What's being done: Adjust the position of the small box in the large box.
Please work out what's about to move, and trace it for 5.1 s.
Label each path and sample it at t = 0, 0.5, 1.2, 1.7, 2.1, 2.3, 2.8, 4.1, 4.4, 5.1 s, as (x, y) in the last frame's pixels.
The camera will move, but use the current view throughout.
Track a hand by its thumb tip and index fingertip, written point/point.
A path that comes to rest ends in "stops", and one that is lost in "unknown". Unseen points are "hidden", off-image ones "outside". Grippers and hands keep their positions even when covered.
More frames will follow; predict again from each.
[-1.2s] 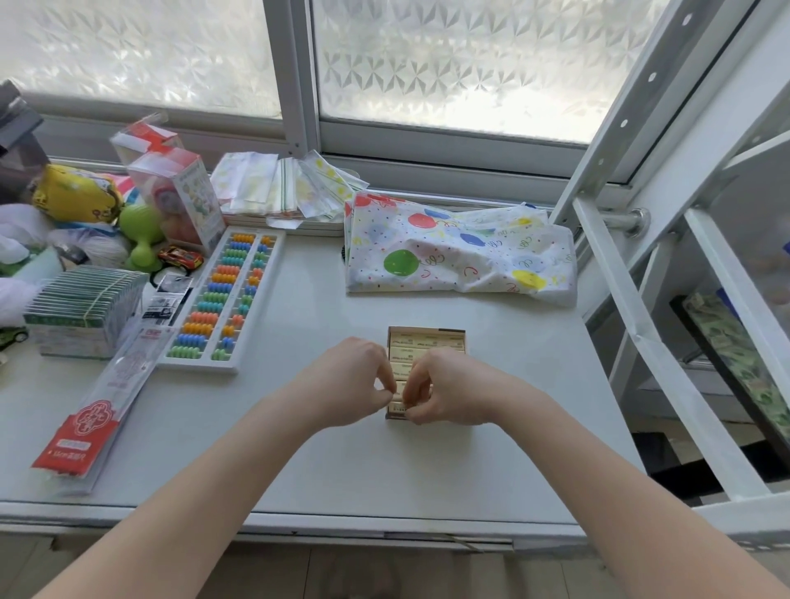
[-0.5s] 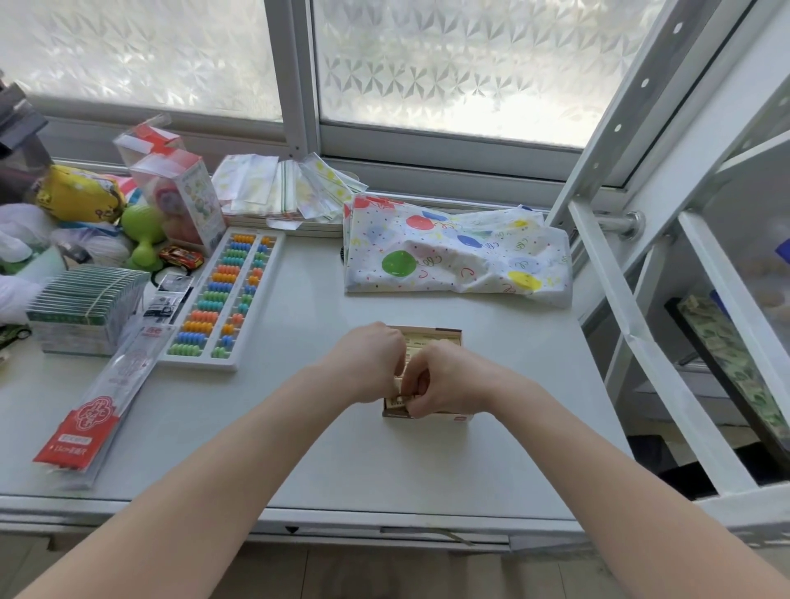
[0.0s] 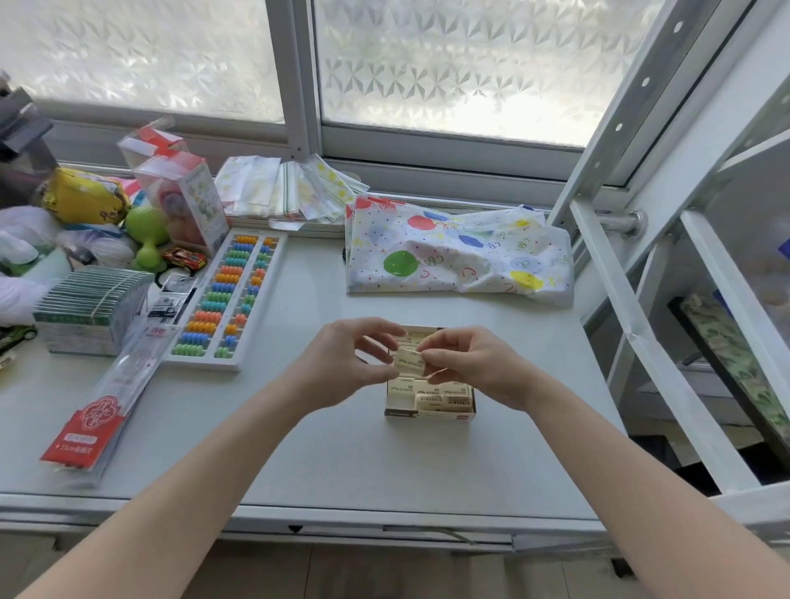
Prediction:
small cream eraser box: (409, 362) (400, 385) (401, 403) stops
small cream eraser box: (428, 403) hidden hidden (426, 401) (430, 360) (430, 367) (428, 400) (417, 403) (434, 405) (434, 405)
small cream eraser box: (457, 403) (457, 403) (457, 403) (457, 403) (457, 403) (457, 403) hidden hidden (455, 404) (466, 376)
left hand: (398, 370)/(408, 337) (400, 391)/(404, 376) (402, 399)/(399, 400) (395, 390)/(405, 397) (409, 368)/(424, 331) (423, 378)/(435, 353) (428, 406)/(425, 388) (413, 391)/(423, 385) (425, 394)/(431, 395) (461, 390)/(479, 352)
right hand: (424, 359)/(416, 358) (400, 399)/(400, 384) (407, 401)/(402, 398) (434, 400)/(428, 397) (440, 359)/(436, 357) (441, 363)/(435, 362) (434, 411)/(429, 398) (418, 401)/(432, 398) (461, 399)/(455, 398) (475, 369)/(461, 374)

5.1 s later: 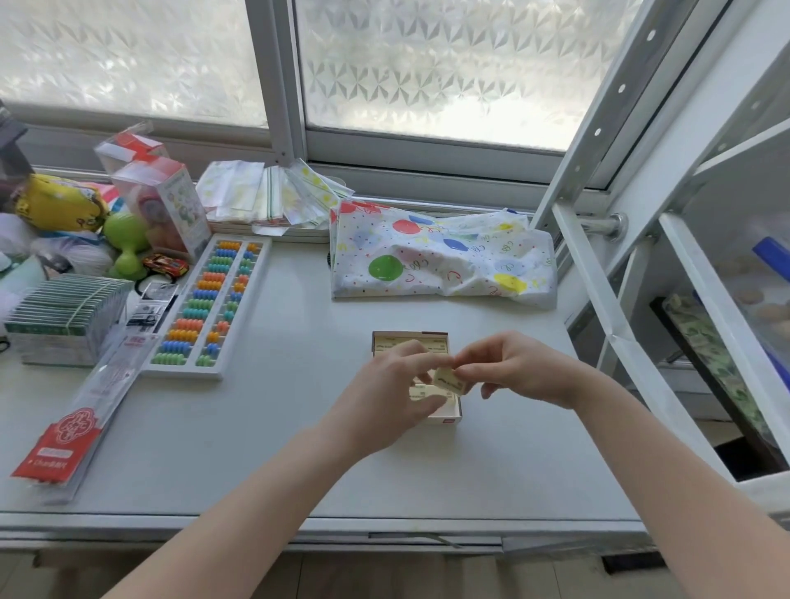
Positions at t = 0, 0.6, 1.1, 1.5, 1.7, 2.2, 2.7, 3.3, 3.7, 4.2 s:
small cream eraser box: (449, 380) (440, 401) (441, 407) (444, 410) (444, 411) (444, 410) (444, 411) (445, 412) (443, 409) (441, 406)
left hand: (444, 394)/(462, 356) (414, 397)/(421, 387) (408, 400)/(415, 398) (406, 400)/(415, 398) (408, 397)/(417, 394) (404, 396)/(415, 398) (404, 397)/(415, 396) (406, 395)/(415, 400) (392, 420)/(363, 390) (397, 406)/(390, 387)
right hand: (458, 373)/(445, 378) (444, 408)/(441, 400) (448, 414)/(442, 400) (426, 406)/(432, 402) (429, 404)/(431, 399) (433, 405)/(432, 399) (432, 406)/(432, 399) (442, 406)/(438, 398) (443, 438)/(447, 389) (439, 420)/(427, 403)

